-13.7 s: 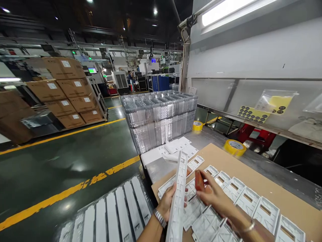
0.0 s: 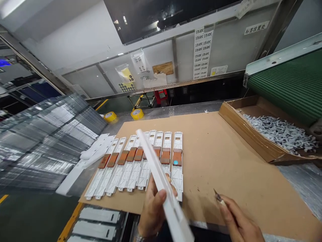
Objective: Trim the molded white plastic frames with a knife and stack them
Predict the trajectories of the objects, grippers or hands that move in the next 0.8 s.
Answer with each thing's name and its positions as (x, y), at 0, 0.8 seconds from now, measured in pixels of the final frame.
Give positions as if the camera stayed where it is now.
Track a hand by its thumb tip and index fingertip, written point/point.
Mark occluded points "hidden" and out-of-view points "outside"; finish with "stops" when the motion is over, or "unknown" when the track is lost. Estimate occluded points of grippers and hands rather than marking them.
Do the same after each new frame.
white ribbed plastic frame: (162, 185) (172, 183)
left hand: (163, 188)/(165, 176) (159, 181)/(168, 171)

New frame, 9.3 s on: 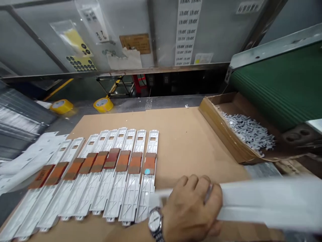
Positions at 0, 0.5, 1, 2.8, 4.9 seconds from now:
white ribbed plastic frame: (236, 203) (184, 191) (186, 193) (132, 226) hidden
small trimming knife: hidden (197, 187) (188, 183) hidden hidden
left hand: (218, 213)/(215, 184) (180, 216)/(178, 189) (185, 218)/(179, 190) (120, 220)/(136, 200) unknown

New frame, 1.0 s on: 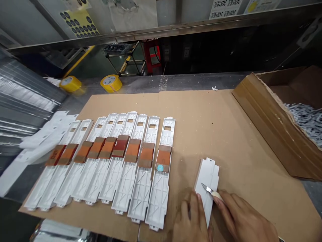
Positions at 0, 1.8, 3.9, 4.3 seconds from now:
white ribbed plastic frame: (205, 198) outside hidden (34, 203)
left hand: (203, 225)/(197, 194) (126, 240)/(147, 212) unknown

